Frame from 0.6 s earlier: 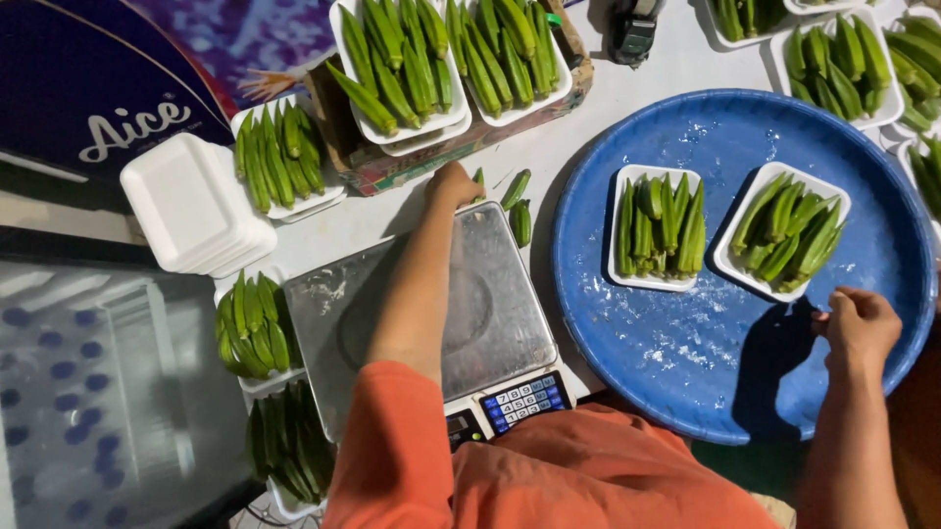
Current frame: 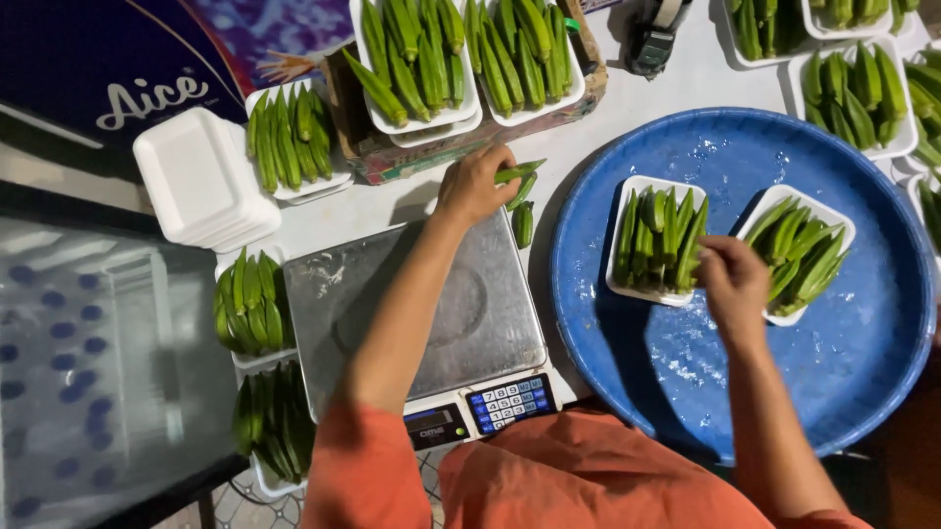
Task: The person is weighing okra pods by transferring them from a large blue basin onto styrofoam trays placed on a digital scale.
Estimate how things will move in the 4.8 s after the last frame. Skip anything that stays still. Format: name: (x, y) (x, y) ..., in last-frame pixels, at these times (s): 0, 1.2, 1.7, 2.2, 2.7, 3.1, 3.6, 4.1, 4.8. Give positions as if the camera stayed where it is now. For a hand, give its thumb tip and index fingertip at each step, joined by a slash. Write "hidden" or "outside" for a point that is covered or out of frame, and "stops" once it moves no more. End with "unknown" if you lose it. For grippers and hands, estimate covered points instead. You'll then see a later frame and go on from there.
white foam tray of okra: (291, 140) (291, 140) (291, 140) (281, 134) (270, 126) (243, 149) (361, 290) (350, 327) (356, 326)
slender pointed okra pod: (516, 172) (362, 272) (384, 275) (387, 275) (384, 274) (385, 273) (378, 255) (375, 260) (373, 285)
left hand: (515, 179)/(509, 169) (392, 287)/(376, 268) (303, 181)/(302, 183) (290, 176)/(291, 175) (280, 170)/(272, 168) (263, 210)/(258, 198) (360, 340)/(354, 321) (360, 374)/(348, 358) (369, 380)/(353, 357)
right hand: (706, 252)/(698, 244) (378, 284)/(380, 273) (399, 277)/(401, 274) (404, 275)/(406, 272) (402, 274)/(405, 272) (402, 274)/(405, 271) (401, 254)/(409, 229) (387, 256)/(400, 242) (422, 218)/(431, 208)

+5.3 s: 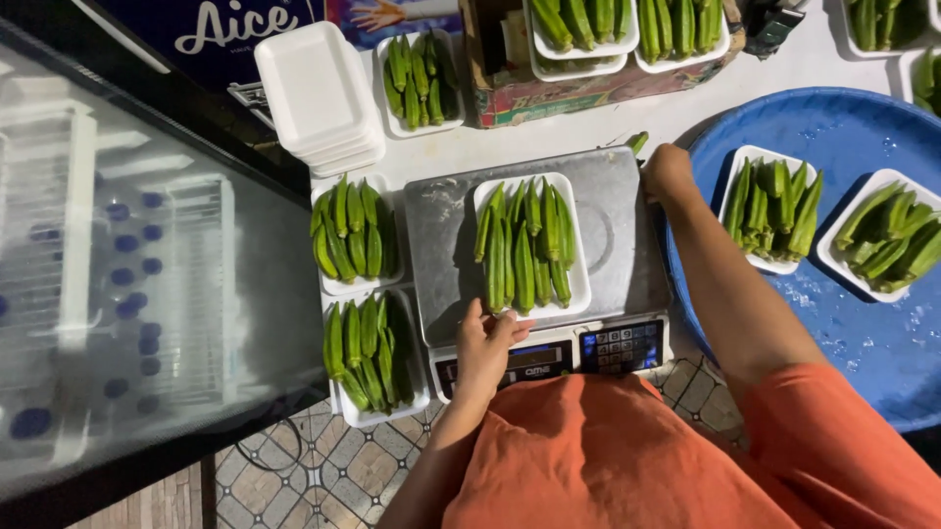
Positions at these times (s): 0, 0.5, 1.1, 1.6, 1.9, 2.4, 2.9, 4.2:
white foam tray of okra: (531, 245) (531, 245) (531, 245) (531, 245) (531, 245) (531, 245) (531, 245) (590, 243)
short thick okra pod: hidden hidden (539, 180) (520, 204) (517, 212) (517, 216) (527, 206) (527, 206)
left hand: (510, 313)/(486, 292) (513, 316)/(482, 303) (520, 238)/(500, 212) (524, 233)/(508, 218) (519, 234)/(504, 222) (507, 230)/(504, 225) (489, 281)/(479, 258) (525, 282)/(514, 257)
right hand: (637, 192)/(654, 183) (647, 159)/(657, 156) (548, 189)/(550, 184) (535, 209)/(533, 216) (551, 207)/(547, 212) (617, 242)/(612, 243) (603, 279)/(592, 268) (635, 279)/(630, 256)

